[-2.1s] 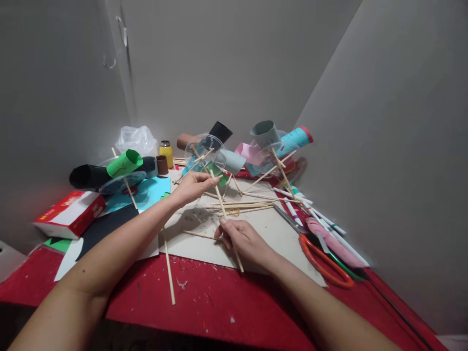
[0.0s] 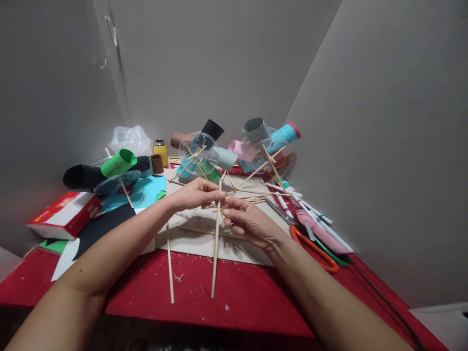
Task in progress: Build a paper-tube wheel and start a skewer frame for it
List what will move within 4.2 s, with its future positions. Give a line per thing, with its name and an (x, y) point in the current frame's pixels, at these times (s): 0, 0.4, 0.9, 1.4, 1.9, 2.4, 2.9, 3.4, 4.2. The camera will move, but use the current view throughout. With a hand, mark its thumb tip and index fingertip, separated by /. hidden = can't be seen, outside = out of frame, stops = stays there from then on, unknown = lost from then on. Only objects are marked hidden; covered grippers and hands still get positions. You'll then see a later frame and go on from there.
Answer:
pair of wooden sticks joined with a rubber band: (170, 255) (173, 255) (173, 256) (175, 259) (173, 258) (175, 264) (181, 279) (182, 280) (185, 281)
wooden stick: (216, 237) (212, 237) (211, 239) (214, 242) (214, 248) (213, 249) (213, 247) (216, 243) (217, 243)
yellow rubber band: (222, 208) (218, 220) (229, 194) (227, 197) stops
left hand: (229, 195)/(216, 206) (231, 197)/(216, 207) (229, 198)/(219, 204) (233, 201)/(225, 208) (231, 207)/(223, 211) (230, 209)/(227, 213) (233, 204)/(225, 212) (230, 196)/(220, 203) (228, 195)/(223, 196)
right hand: (221, 213)/(223, 210) (214, 227)/(219, 238) (237, 192)/(233, 190) (229, 196)/(227, 193) (222, 196)/(221, 195) (223, 200)/(226, 200) (228, 198)/(229, 196) (227, 202)/(228, 197) (224, 205)/(230, 206)

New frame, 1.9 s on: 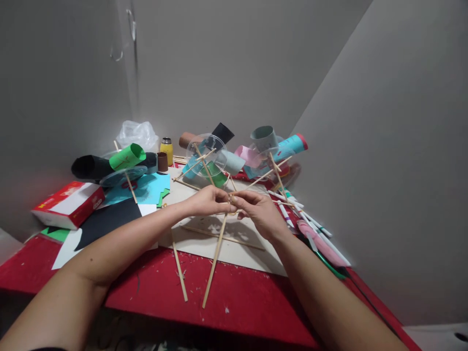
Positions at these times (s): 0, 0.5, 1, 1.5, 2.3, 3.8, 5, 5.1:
pair of wooden sticks joined with a rubber band: (176, 255) (178, 262) (183, 277) (185, 278) (188, 279) (185, 281) (190, 291) (190, 291)
wooden stick: (218, 249) (217, 251) (217, 248) (220, 244) (222, 245) (221, 258) (223, 257) (224, 254)
yellow rubber band: (231, 198) (232, 202) (235, 201) (233, 203) (232, 200) (232, 200) (239, 206) (239, 206)
left hand: (238, 210)/(229, 213) (237, 212)/(232, 215) (241, 207)/(231, 214) (238, 199)/(227, 206) (237, 198)/(230, 198) (238, 212)/(231, 215) (238, 211)/(236, 214) (238, 208)/(236, 211)
right hand: (230, 198)/(228, 197) (230, 202)/(233, 203) (236, 201)/(236, 199) (235, 205)/(235, 200) (231, 207)/(237, 209) (230, 203)/(236, 204) (236, 215)/(235, 223) (241, 213)/(239, 206)

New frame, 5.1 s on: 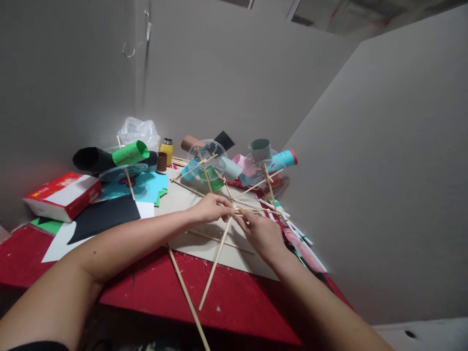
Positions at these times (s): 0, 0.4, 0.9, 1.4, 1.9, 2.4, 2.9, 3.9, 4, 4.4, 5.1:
pair of wooden sticks joined with a rubber band: (185, 290) (185, 291) (182, 279) (187, 284) (191, 286) (193, 279) (193, 272) (186, 257) (186, 257) (184, 259) (185, 251)
wooden stick: (218, 255) (219, 254) (203, 255) (215, 251) (223, 249) (247, 240) (245, 238) (225, 213) (221, 212) (217, 210) (214, 204)
left hand: (236, 212)/(233, 215) (241, 206)/(236, 209) (242, 223)/(234, 224) (238, 209)/(228, 212) (229, 200)/(224, 202) (223, 203)/(224, 199) (219, 203)/(221, 201) (199, 201)/(201, 201) (193, 201)/(196, 200) (182, 202)/(184, 196) (182, 202)/(183, 197)
right hand: (236, 217)/(235, 211) (245, 211)/(239, 202) (239, 219)/(232, 218) (241, 212)/(242, 209) (219, 232)/(221, 233) (238, 224)/(229, 225) (235, 225)/(230, 221) (241, 227)/(234, 226) (240, 228)/(234, 225) (240, 228)/(234, 229) (241, 225)/(234, 223)

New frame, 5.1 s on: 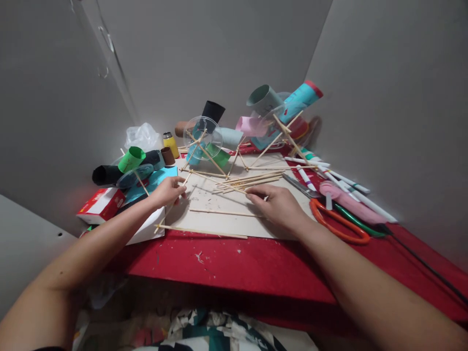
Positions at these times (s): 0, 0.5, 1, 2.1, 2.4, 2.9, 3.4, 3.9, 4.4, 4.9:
pair of wooden sticks joined with a rubber band: (197, 231) (186, 248) hidden (189, 262) stops
wooden stick: (219, 182) (213, 202) hidden (215, 202) stops
yellow rubber band: hidden hidden hidden hidden (245, 198) (245, 199) (242, 175) (245, 185) (246, 176) (248, 167)
left hand: (186, 189)/(188, 184) (182, 203)/(180, 202) unknown
right hand: (249, 195)/(243, 195) (239, 205)/(236, 208) (235, 207)/(233, 209) (243, 189)/(245, 193) (251, 178)/(255, 181) (246, 198)/(250, 199) (243, 175)/(246, 181) (246, 182)/(248, 188) (239, 186)/(243, 189) (246, 163)/(250, 169)

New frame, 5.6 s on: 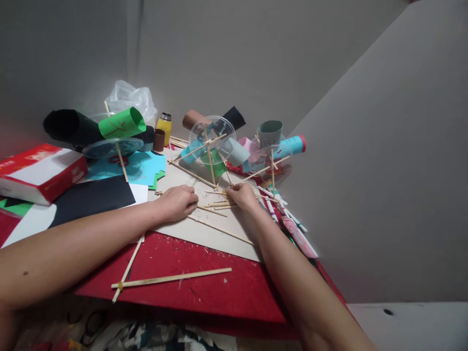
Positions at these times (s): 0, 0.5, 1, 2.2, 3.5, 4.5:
yellow rubber band: (226, 193) (240, 183) hidden (303, 198) (279, 209) (272, 206)
left hand: (196, 205)/(193, 209) (195, 205)/(193, 208) (195, 205)/(192, 209) (231, 196)/(227, 198) (286, 212)/(269, 210) (279, 216)/(260, 211)
right hand: (227, 191)/(229, 196) (237, 178)/(240, 183) unknown

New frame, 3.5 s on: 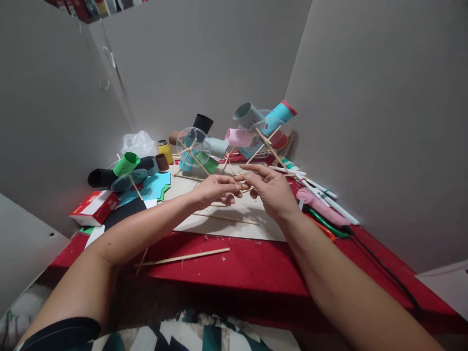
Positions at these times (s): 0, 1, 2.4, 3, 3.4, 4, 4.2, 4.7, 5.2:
pair of wooden sticks joined with a rubber band: (178, 258) (178, 258) (178, 258) (178, 258) (179, 259) (168, 259) (168, 260) (168, 261) (174, 260)
wooden stick: (206, 206) (206, 206) (206, 206) (209, 189) (199, 184) (195, 184) (196, 182) (195, 181) (193, 180)
wooden stick: (225, 218) (225, 218) (229, 221) (239, 238) (233, 221) (222, 224) stops
yellow rubber band: (244, 187) (230, 187) hidden hidden hidden hidden hidden hidden hidden
left hand: (246, 188)/(241, 190) (240, 193)/(231, 193) (199, 206)/(203, 205) (202, 200)/(205, 203) (204, 190)/(208, 192) (209, 187)/(201, 195) (208, 184)/(204, 194) (207, 182)/(208, 191) (206, 180)/(207, 190)
right hand: (243, 175)/(239, 167) (229, 184)/(224, 175) (236, 221)/(236, 223) (258, 249)/(263, 255) (237, 235)/(246, 243) (223, 239)/(232, 248) (222, 240)/(231, 249) (218, 240)/(230, 250) (220, 230)/(229, 242)

